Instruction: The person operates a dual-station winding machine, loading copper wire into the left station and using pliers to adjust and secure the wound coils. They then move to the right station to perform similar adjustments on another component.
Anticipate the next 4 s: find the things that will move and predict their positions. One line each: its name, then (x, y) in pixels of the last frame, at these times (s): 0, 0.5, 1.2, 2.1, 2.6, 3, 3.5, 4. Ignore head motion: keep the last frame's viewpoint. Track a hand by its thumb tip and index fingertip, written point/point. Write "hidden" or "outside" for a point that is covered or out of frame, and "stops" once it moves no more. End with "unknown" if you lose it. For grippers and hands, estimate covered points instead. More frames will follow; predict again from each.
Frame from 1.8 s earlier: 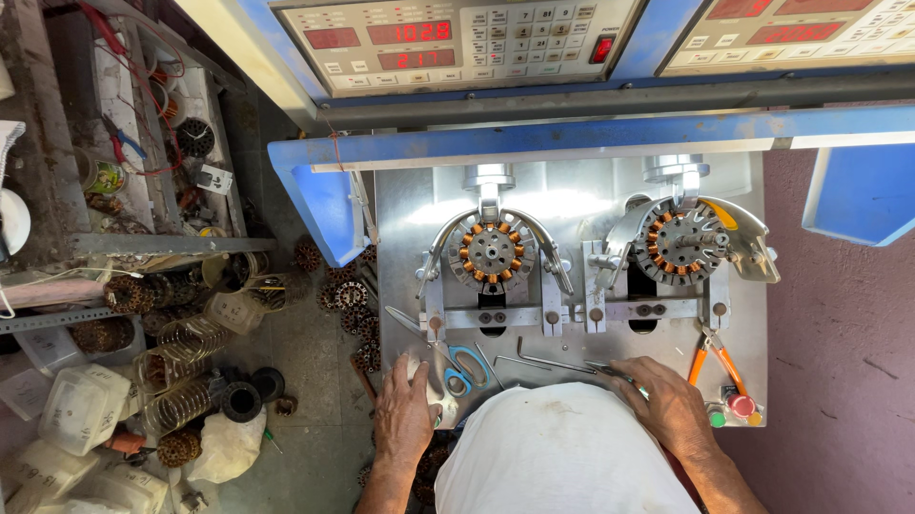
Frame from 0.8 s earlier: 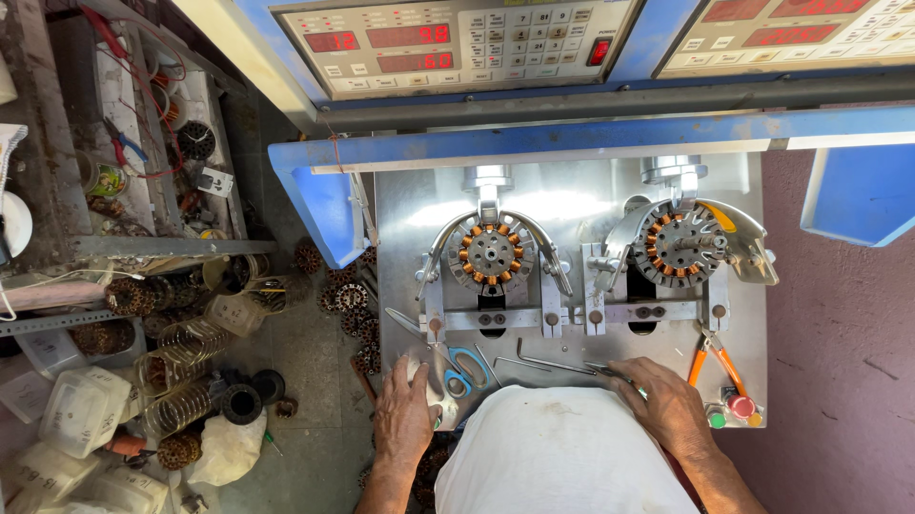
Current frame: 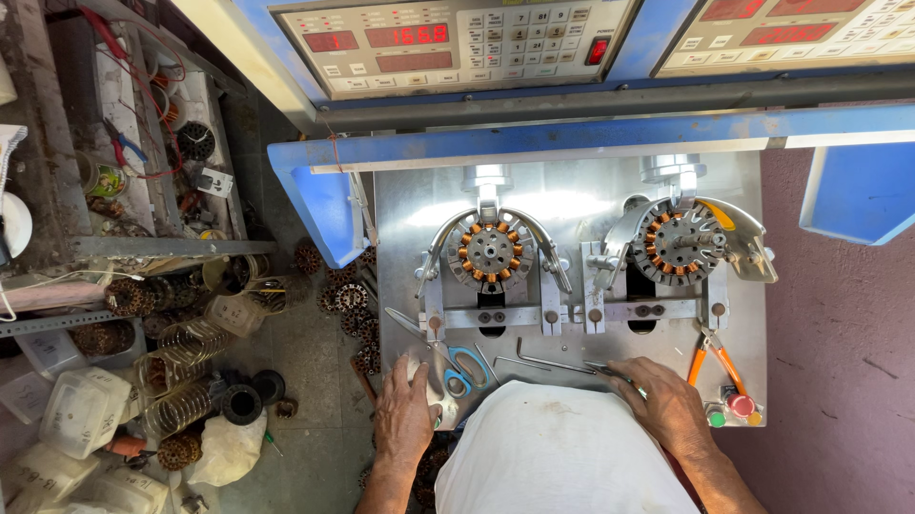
right hand: (612, 386)/(612, 365) (614, 382)/(614, 366) (613, 384)/(614, 367) (616, 383)/(616, 365) (622, 379)/(624, 363) (623, 381)/(623, 361) (638, 378)/(637, 361) (710, 397)/(721, 381)

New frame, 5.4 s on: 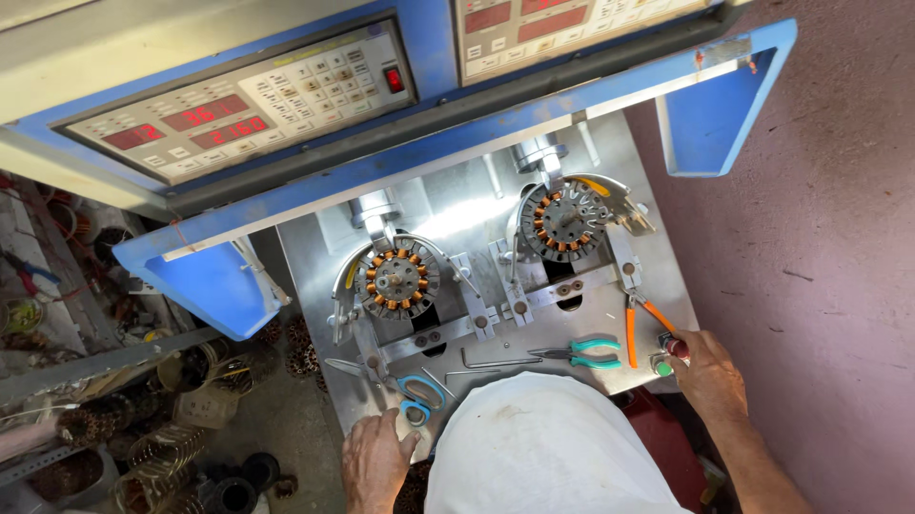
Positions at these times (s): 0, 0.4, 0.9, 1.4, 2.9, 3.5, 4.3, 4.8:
left hand: (419, 436)/(393, 410) (524, 355)/(506, 328) (550, 264)/(538, 235) (546, 264)/(535, 238) (548, 280)/(541, 255) (549, 280)/(541, 257) (550, 285)/(542, 263) (548, 289)/(541, 267)
right hand: (665, 360)/(676, 337) (675, 355)/(682, 335) (683, 347)/(688, 335) (633, 242)/(646, 203) (671, 358)/(675, 358) stops

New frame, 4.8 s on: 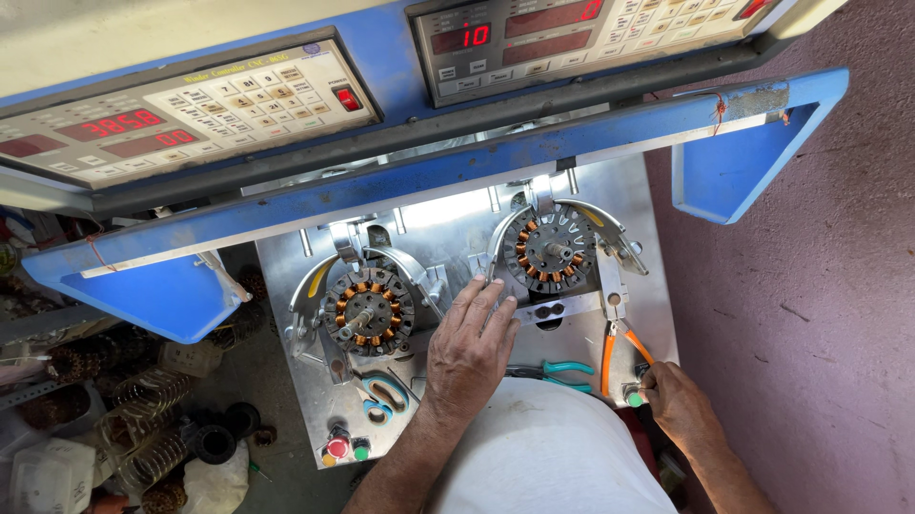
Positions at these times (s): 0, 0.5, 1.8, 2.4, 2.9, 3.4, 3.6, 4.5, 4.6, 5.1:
orange-handled wire cutters: (618, 337) (618, 337) (618, 337) (618, 337) (618, 337) (618, 337) (618, 337) (622, 335) (621, 333) (637, 323)
left hand: (514, 325)/(510, 302) (567, 345)/(511, 280) (583, 296)/(505, 249) (555, 416)/(543, 361) (518, 427)/(509, 375) (531, 418)/(524, 366) (536, 409)/(527, 358) (529, 381)/(519, 334) stops
right hand: (641, 392)/(647, 397) (672, 294)/(673, 285) (633, 212)/(644, 179) (654, 399)/(649, 376) (636, 390)/(665, 364) (638, 400)/(671, 358) (637, 397)/(674, 350) (621, 347)/(645, 313) (620, 339)/(637, 312) (639, 324)/(649, 305)

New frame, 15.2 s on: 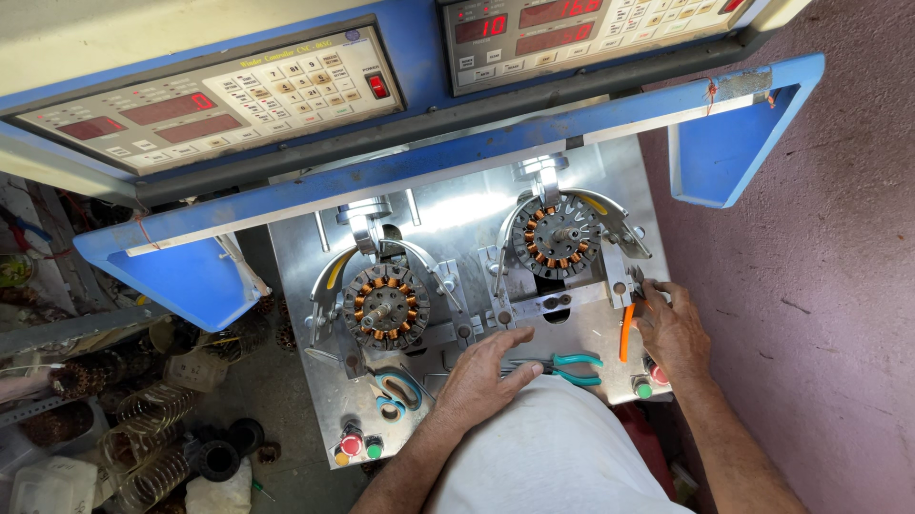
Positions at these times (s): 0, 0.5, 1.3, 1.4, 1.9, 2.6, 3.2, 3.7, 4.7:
left hand: (539, 370)/(529, 332) (540, 369)/(529, 331) (543, 370)/(534, 331) (544, 371)/(533, 332) (545, 370)/(532, 330) (544, 367)/(531, 328) (544, 362)/(534, 323) (541, 359)/(532, 322) (550, 387)/(536, 340)
right hand: (633, 327)/(647, 286) (634, 344)/(658, 296) (649, 385)/(656, 363) stops

